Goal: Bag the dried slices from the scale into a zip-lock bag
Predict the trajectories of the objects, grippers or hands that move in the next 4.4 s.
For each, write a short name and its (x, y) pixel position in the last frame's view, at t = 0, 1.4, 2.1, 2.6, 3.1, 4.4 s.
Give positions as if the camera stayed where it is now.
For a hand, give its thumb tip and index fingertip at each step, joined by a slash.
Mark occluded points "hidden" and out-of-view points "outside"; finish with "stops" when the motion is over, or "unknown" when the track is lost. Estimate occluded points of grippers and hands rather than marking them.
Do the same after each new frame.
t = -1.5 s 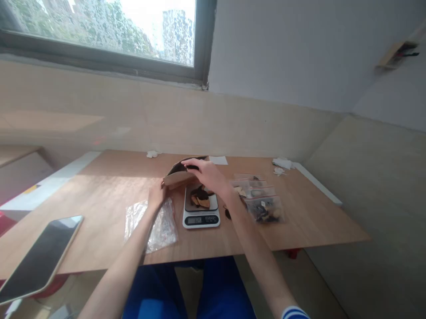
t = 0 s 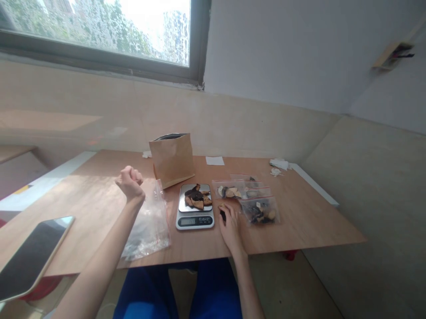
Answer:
clear zip-lock bag: (150, 215) (167, 210) (161, 212) stops
left hand: (128, 169)/(129, 181) (162, 206)/(158, 215) (150, 208)/(145, 218) (163, 203)/(159, 214) (168, 205)/(166, 216) (169, 205)/(166, 216)
right hand: (222, 215)/(218, 208) (166, 209)/(161, 216) (149, 231)/(141, 225) (197, 193)/(192, 191) (198, 191)/(200, 191) (226, 211)/(220, 209)

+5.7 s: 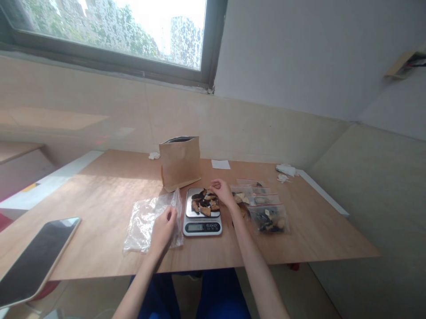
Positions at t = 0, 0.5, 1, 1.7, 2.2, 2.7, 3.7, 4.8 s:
clear zip-lock bag: (170, 215) (169, 212) (178, 197) (183, 188) (196, 186) (179, 207) (166, 215) (166, 218)
clear zip-lock bag: hidden (149, 229) (140, 241) (146, 235) (154, 235) (154, 245) stops
left hand: (175, 209)/(173, 220) (170, 212)/(168, 223) (177, 209)/(172, 219) (167, 197)/(166, 200) (163, 209)/(165, 217) (172, 204)/(170, 207) (163, 205)/(159, 215) (164, 205)/(161, 216)
right hand: (210, 187)/(210, 183) (216, 185)/(212, 185) (189, 199)/(190, 207) (198, 191)/(199, 200) (207, 184)/(205, 194) (187, 195)/(190, 210) (209, 192)/(208, 194) (227, 205)/(227, 201)

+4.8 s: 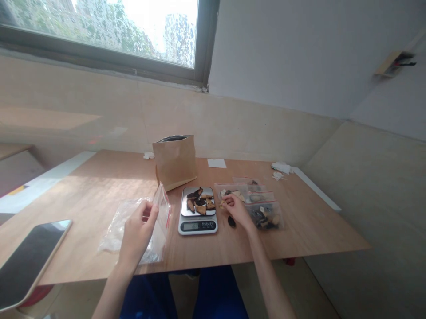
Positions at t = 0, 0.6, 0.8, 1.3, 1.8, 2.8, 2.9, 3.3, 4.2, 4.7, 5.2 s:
clear zip-lock bag: (160, 217) (162, 217) (161, 218) (160, 218) (162, 219) (179, 211) (177, 208) (173, 204) (180, 206) stops
left hand: (159, 205)/(155, 215) (160, 206)/(157, 216) (159, 206)/(156, 218) (157, 207)/(153, 218) (160, 208)/(157, 219) (171, 206)/(168, 216) (162, 203)/(161, 213) (166, 193)/(165, 202) (176, 195)/(175, 201) (171, 191)/(173, 200) (169, 193)/(169, 202)
right hand: (223, 203)/(223, 199) (232, 224)/(227, 223) (227, 210)/(224, 210) (208, 185)/(207, 187) (225, 196)/(221, 197) (193, 199)/(194, 210) (196, 199)/(198, 209) (216, 199)/(212, 197) (206, 190)/(203, 192) (201, 195)/(196, 196) (202, 210)/(198, 203)

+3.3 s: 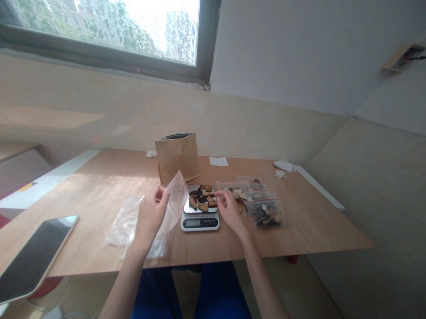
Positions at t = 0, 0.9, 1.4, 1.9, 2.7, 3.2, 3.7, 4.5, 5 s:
clear zip-lock bag: (175, 200) (182, 203) (181, 202) (180, 202) (177, 203) (176, 204) (177, 206) (177, 206) (180, 213)
pile of dried slices: (202, 198) (201, 198) (199, 199) (202, 198) (202, 195) (200, 196) (197, 191) (202, 193) (181, 202)
left hand: (169, 190)/(167, 198) (178, 192)/(177, 198) (174, 188)/(175, 197) (172, 190)/(172, 199) (164, 198)/(167, 203) (163, 199)/(165, 204) (165, 196)/(167, 204) (164, 197)/(165, 205) (169, 198)/(172, 206)
right hand: (218, 197)/(214, 194) (208, 188)/(205, 189) (203, 193)/(198, 193) (204, 207)/(200, 200) (191, 207)/(188, 202) (199, 203)/(196, 198) (194, 189)/(187, 183) (196, 198)/(191, 196) (182, 193)/(178, 188)

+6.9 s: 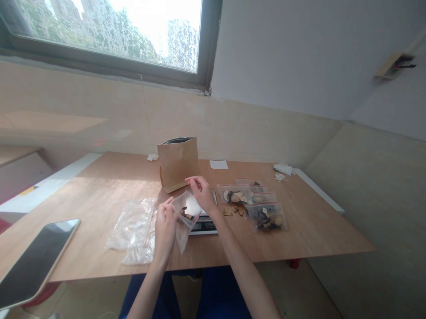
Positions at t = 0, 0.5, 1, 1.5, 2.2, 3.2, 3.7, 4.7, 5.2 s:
clear zip-lock bag: (186, 217) (184, 217) (185, 218) (188, 220) (202, 232) (207, 230) (202, 232) (203, 237) (202, 238)
pile of dried slices: (186, 214) (184, 213) (186, 213) (187, 216) (205, 239) (207, 235) (202, 238) (203, 243) (202, 244)
left hand: (171, 203)/(175, 200) (169, 204)/(172, 200) (171, 205)/(174, 200) (177, 211)/(181, 211) (183, 212)/(181, 207) (184, 217)/(183, 218) (178, 216)/(181, 218) (191, 226)/(193, 223) (191, 225)/(192, 225)
right hand: (192, 179)/(186, 181) (204, 194)/(198, 193) (190, 188)/(186, 185) (182, 237)/(199, 202) (216, 222)/(209, 221) (238, 216)/(227, 219) (225, 217)/(219, 219) (219, 223)/(213, 224) (217, 227)/(213, 226)

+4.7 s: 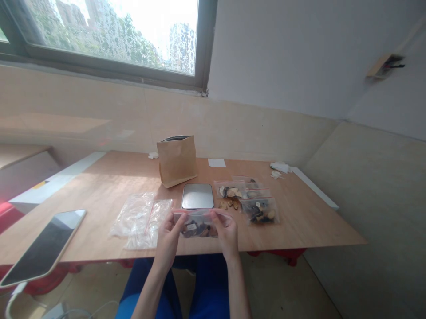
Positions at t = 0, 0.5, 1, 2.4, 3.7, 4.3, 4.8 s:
clear zip-lock bag: (197, 224) (196, 225) (197, 225) (195, 227) (196, 230) (176, 233) (190, 217)
pile of dried slices: (197, 229) (196, 231) (197, 230) (195, 230) (196, 236) (175, 240) (189, 223)
left hand: (186, 214)/(188, 212) (186, 214)/(188, 215) (187, 215)/(188, 215) (193, 221)/(194, 223) (188, 219)/(191, 219) (158, 211)/(167, 221) (171, 198)/(179, 202)
right hand: (212, 212)/(207, 214) (210, 216)/(208, 216) (210, 215)/(210, 218) (201, 220)/(199, 220) (207, 215)/(196, 224) (222, 204)/(220, 201) (224, 217)/(223, 213)

